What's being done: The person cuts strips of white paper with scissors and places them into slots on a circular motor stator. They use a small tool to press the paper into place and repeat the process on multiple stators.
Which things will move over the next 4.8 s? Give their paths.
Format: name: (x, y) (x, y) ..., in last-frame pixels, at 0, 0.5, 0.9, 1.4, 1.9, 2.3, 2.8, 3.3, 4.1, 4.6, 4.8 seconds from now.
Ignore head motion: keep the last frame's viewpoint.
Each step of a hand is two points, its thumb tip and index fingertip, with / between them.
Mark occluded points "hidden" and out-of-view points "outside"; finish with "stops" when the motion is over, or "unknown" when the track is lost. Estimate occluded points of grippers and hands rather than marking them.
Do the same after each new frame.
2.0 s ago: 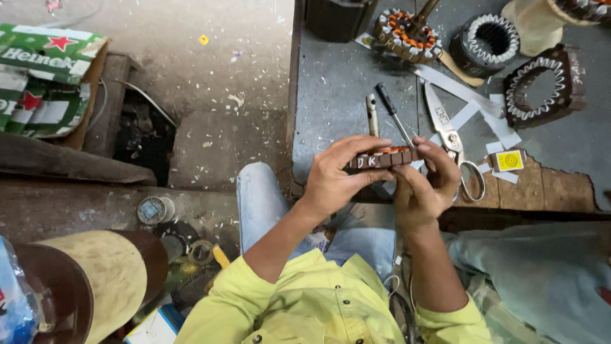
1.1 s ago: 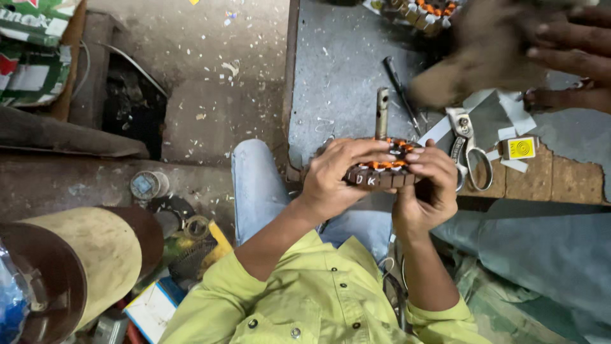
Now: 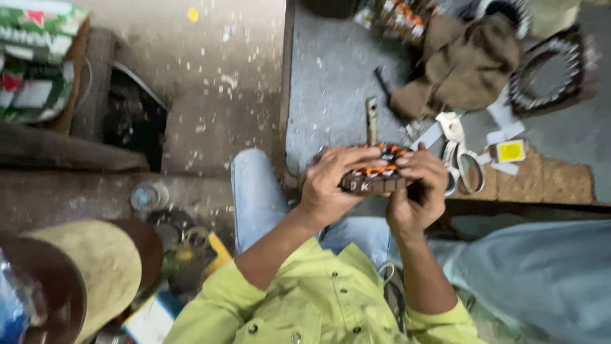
brown stator with orange windings and shaft, marked DK: (376, 176) (362, 135) (364, 139) (362, 141) (370, 141) (375, 144) (374, 142) (373, 131) (374, 133) (361, 119) (362, 119)
black-handled screwdriver: (385, 86) (385, 86) (385, 86) (392, 94) (500, 117) (481, 145) (456, 139) (452, 156) (442, 169) (414, 75) (388, 72)
left hand: (384, 186)/(370, 150) (358, 147)/(338, 106) (360, 155)/(348, 117) (360, 155)/(356, 125) (378, 159)/(374, 122) (381, 165)/(380, 124) (380, 160)/(381, 124) (380, 144)/(379, 117) (379, 145)/(378, 120) (364, 105)/(363, 89) (366, 102)/(361, 81)
right hand: (393, 171)/(407, 170) (434, 105)/(454, 75) (502, 77)/(497, 69) (392, 106)/(403, 107) (462, 116)/(493, 105) (447, 143)/(484, 135) (424, 134)/(459, 131) (419, 139)/(453, 147) (421, 155)/(423, 159) (406, 94)/(421, 70) (400, 101)/(406, 79)

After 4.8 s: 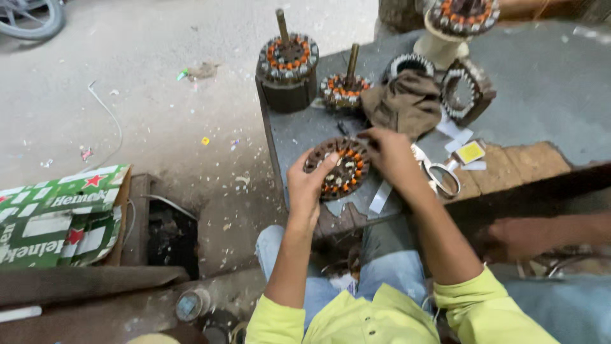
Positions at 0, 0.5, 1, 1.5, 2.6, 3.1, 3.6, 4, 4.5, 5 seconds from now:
brown stator with orange windings and shaft, marked DK: (338, 168) (341, 166) (341, 166) (341, 166) (341, 166) (341, 166) (341, 166) (341, 166) (350, 180) (354, 191)
large metal scissors: (424, 162) (419, 163) (454, 184) (471, 227) (408, 242) (439, 214) (409, 157) stops
long white paper strip: (381, 197) (381, 197) (381, 197) (387, 180) (385, 178) (382, 182) (381, 179) (386, 171) stops
small white paper piece: hidden hidden hidden hidden hidden hidden (378, 207) (415, 199) (399, 197) (369, 198)
left hand: (335, 156)/(328, 144) (380, 235)/(380, 216) (375, 224)/(378, 215) (375, 202)/(369, 191) (371, 194)/(366, 182) (364, 202)/(364, 191) (373, 213)/(371, 199) (355, 172)/(313, 148) (347, 194)/(337, 171) (356, 205)/(349, 181)
right hand: (365, 147)/(362, 132) (428, 191)/(430, 171) (463, 217)/(466, 176) (444, 258)/(468, 229) (410, 276)/(399, 234) (430, 251)/(433, 209) (419, 191)/(413, 173) (421, 204)/(423, 191) (405, 201)/(411, 189) (376, 203)/(370, 196)

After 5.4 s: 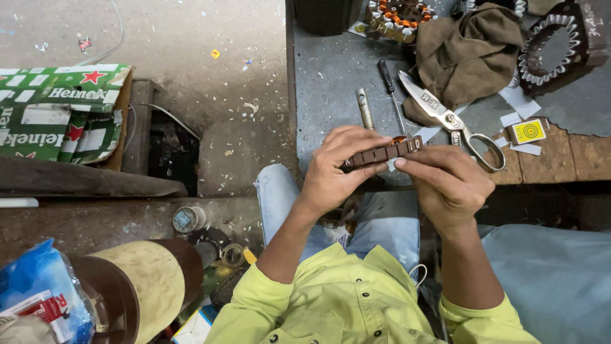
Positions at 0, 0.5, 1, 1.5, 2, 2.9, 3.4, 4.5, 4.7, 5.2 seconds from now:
brown stator with orange windings and shaft, marked DK: (382, 154) (384, 152) (383, 152) (383, 146) (384, 138) (385, 137) (380, 145) (384, 179) (382, 178) (383, 152)
left hand: (383, 168)/(384, 138) (388, 163)/(388, 138) (385, 164)/(387, 136) (380, 160)/(383, 132) (381, 150)/(381, 123) (383, 150)/(383, 122) (381, 159)/(382, 130) (393, 204)/(374, 159) (395, 202)/(376, 159) (392, 167)/(377, 124)
right hand: (408, 167)/(402, 157) (409, 165)/(397, 157) (408, 169)/(392, 157) (409, 174)/(395, 150) (411, 167)/(397, 144) (409, 166)/(398, 139) (403, 154)/(426, 127) (395, 187)/(404, 172) (400, 182)/(405, 170) (395, 157)/(410, 157)

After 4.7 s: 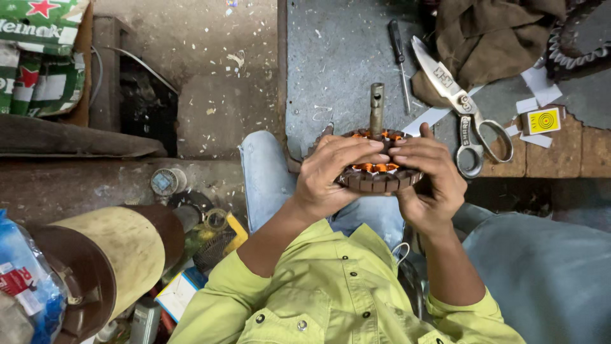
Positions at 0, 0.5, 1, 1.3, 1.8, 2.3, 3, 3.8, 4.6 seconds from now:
brown stator with orange windings and shaft, marked DK: (378, 167) (383, 135) (383, 132) (383, 133) (379, 165) (378, 161) (358, 114) (365, 115) (365, 118)
black-handled screwdriver: (400, 60) (400, 60) (400, 60) (400, 60) (400, 60) (400, 60) (390, 28) (421, 149) (385, 134)
left hand: (389, 192)/(373, 145) (390, 154)/(379, 103) (392, 153)/(382, 107) (390, 154)/(380, 104) (388, 182)/(376, 150) (389, 180)/(371, 136) (357, 126)/(348, 97) (372, 131)/(363, 96) (372, 130)/(363, 99)
right hand: (396, 171)/(404, 157) (394, 142)/(412, 144) (402, 138)/(403, 136) (398, 139)/(429, 119) (402, 171)/(418, 171) (396, 162)/(414, 155) (377, 39)/(386, 0) (420, 165)/(421, 130) (398, 172)/(387, 132)

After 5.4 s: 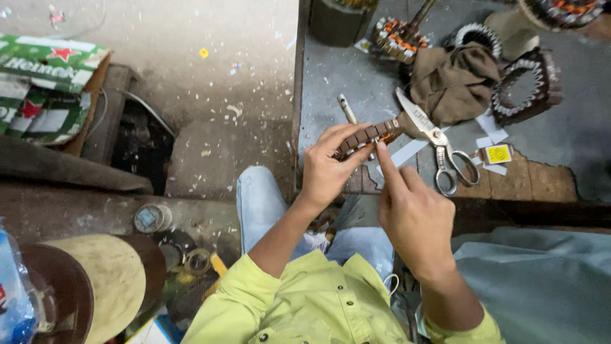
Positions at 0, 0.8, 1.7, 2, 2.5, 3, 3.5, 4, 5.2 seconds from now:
brown stator with orange windings and shaft, marked DK: (368, 139) (371, 140) (369, 140) (370, 140) (372, 140) (365, 132) (352, 127) (372, 121) (372, 121)
large metal scissors: (436, 137) (436, 137) (436, 137) (436, 137) (436, 137) (436, 137) (436, 137) (442, 145) (464, 199)
black-handled screwdriver: (379, 145) (446, 196) (436, 154) (480, 142) (444, 141) (454, 106) (386, 102) (382, 91) (382, 91)
long white paper strip: (406, 153) (406, 153) (406, 153) (406, 153) (406, 153) (406, 153) (406, 153) (406, 153) (428, 157)
left hand: (368, 147)/(360, 124) (375, 156)/(371, 126) (378, 150)/(373, 128) (376, 150)/(374, 127) (379, 151)/(375, 127) (370, 126)/(361, 108) (356, 115)/(342, 88) (374, 175)/(379, 161) (367, 198)/(378, 190)
right hand: (392, 190)/(385, 150) (432, 194)/(425, 180) (407, 141)/(429, 145) (451, 138)/(466, 140) (418, 140)/(437, 137) (438, 102)/(454, 93) (396, 118)/(404, 106) (449, 187)/(451, 156) (446, 212)/(471, 191)

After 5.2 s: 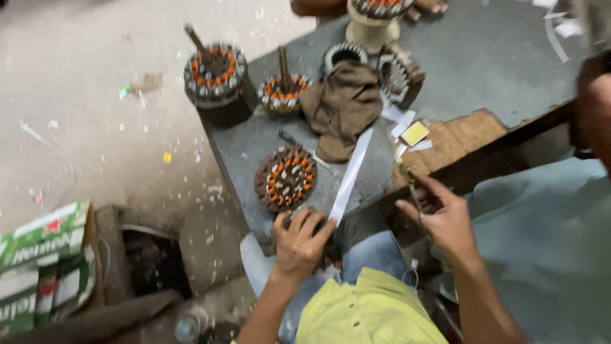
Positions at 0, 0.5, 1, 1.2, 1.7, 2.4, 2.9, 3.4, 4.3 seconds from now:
large metal scissors: (411, 183) (418, 199) (405, 204) (402, 215) (377, 253) (370, 240) (378, 233) (390, 239) (393, 174)
long white paper strip: (351, 174) (353, 171) (346, 167) (345, 167) (340, 170) (343, 172) (357, 179) stops
small white paper piece: hidden hidden hidden hidden hidden hidden (317, 203) (338, 198) (336, 211)
left hand: (326, 232)/(331, 221) (344, 214)/(336, 200) (331, 212)/(331, 199) (325, 209)/(316, 195) (318, 207)/(311, 195) (320, 209)/(309, 195) (314, 208)/(312, 196) (339, 201)/(335, 188) (337, 213)/(338, 203)
right hand: (398, 207)/(410, 176) (403, 233)/(413, 203) (393, 238)/(401, 208) (392, 247)/(397, 217) (390, 298)/(374, 248) (373, 281)/(361, 240) (379, 267)/(372, 242) (387, 280)/(382, 238) (392, 219)/(395, 173)

